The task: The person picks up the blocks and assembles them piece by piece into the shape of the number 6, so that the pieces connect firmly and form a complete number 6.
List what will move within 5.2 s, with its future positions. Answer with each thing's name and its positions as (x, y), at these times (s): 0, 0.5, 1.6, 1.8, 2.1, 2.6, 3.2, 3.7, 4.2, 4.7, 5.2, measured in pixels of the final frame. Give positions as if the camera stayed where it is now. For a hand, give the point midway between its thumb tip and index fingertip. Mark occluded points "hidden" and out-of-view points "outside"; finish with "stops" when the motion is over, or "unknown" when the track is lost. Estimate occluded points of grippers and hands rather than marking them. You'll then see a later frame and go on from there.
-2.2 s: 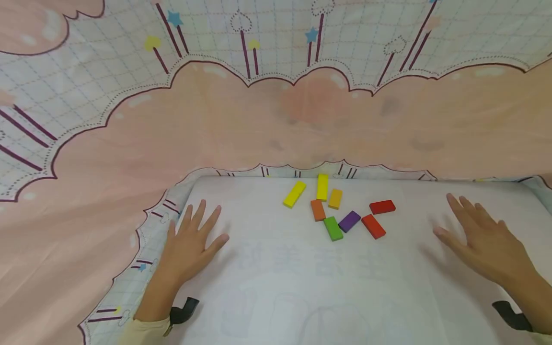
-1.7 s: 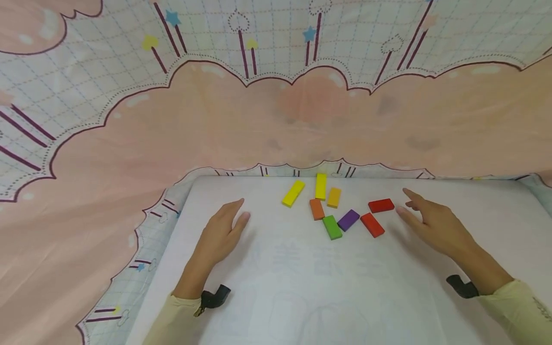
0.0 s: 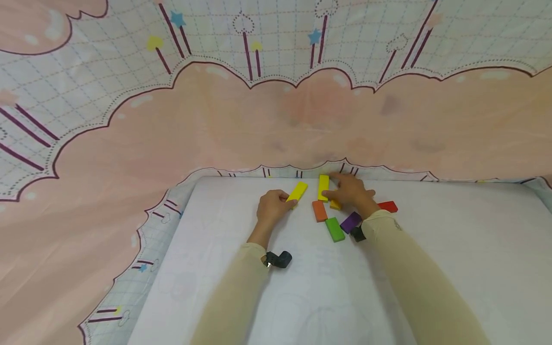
long yellow block: (298, 194) (298, 196) (277, 220) (275, 223) (278, 229) (285, 237) (287, 238) (287, 237) (286, 233) stops
long yellow block: (323, 187) (327, 190) (298, 221) (297, 221) (303, 214) (302, 213) (301, 207) (299, 206) (296, 202) stops
dark orange block: (320, 211) (320, 211) hidden hidden hidden hidden (327, 195) stops
left hand: (286, 200) (286, 200) (273, 214) (271, 213) (274, 220) (281, 229) (283, 228) (281, 235) (279, 233) stops
right hand: (320, 184) (324, 187) (295, 212) (293, 212) (299, 205) (299, 204) (299, 201) (296, 204) (295, 200) stops

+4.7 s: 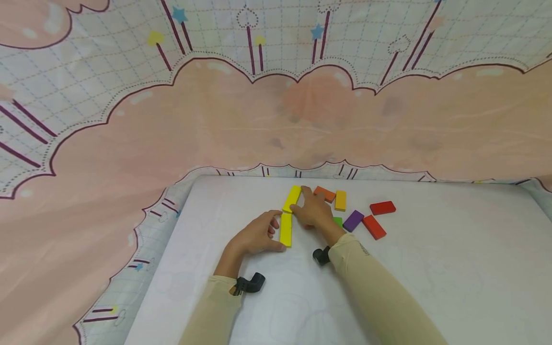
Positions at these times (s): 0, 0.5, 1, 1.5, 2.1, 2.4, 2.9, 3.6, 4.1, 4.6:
left hand: (278, 231) (280, 228) (281, 227) (281, 229) (281, 228) (281, 227) (279, 211) (282, 215) (283, 220) (284, 221)
right hand: (292, 197) (291, 196) (291, 195) (291, 196) (291, 196) (292, 195) (298, 191) (328, 222) (329, 225) (330, 227)

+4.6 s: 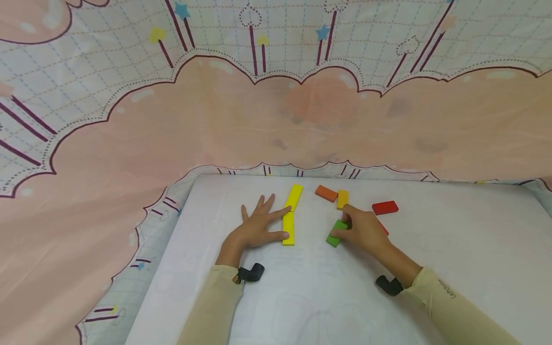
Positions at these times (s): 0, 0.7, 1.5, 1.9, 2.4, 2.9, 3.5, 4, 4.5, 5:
green block: (337, 233) (313, 242) (307, 245) (307, 244) stops
right hand: (330, 230) (307, 235) (303, 237) stops

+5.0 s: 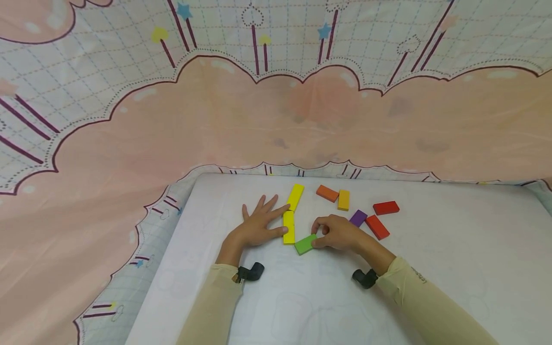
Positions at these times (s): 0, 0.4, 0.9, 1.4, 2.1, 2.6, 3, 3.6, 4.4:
purple block: (358, 218) (358, 218) (358, 218) (357, 219) (356, 222) (355, 222) (353, 222) (350, 228) (341, 245)
right hand: (305, 240) (305, 241) (306, 241) (319, 225) (351, 218) (349, 220) (347, 221) (339, 223) (329, 237)

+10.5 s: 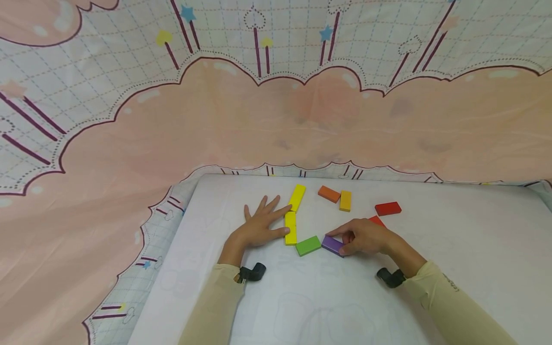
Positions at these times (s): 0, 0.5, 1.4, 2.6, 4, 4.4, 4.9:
red block: (377, 221) (377, 221) (377, 221) (377, 221) (382, 240) (371, 255) (359, 268)
right hand: (327, 244) (327, 246) (327, 246) (357, 227) (369, 238) (362, 246) (351, 260)

